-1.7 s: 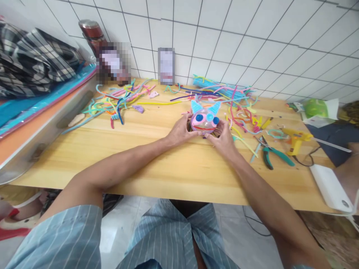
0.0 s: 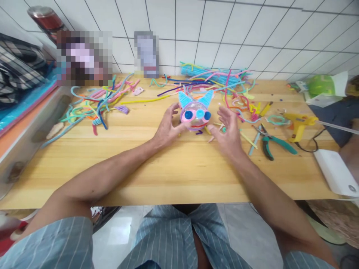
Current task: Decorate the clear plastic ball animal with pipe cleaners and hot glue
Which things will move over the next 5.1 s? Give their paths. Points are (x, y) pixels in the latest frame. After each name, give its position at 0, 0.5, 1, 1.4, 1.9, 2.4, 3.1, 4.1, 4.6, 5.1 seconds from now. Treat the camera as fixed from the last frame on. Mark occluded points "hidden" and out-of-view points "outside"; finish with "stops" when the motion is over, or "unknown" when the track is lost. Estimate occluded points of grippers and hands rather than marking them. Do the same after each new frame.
short bent purple pipe cleaner piece: (199, 132) (199, 132) (199, 132) (199, 132) (199, 132) (196, 149) (198, 143) (197, 137) (201, 124) (199, 124)

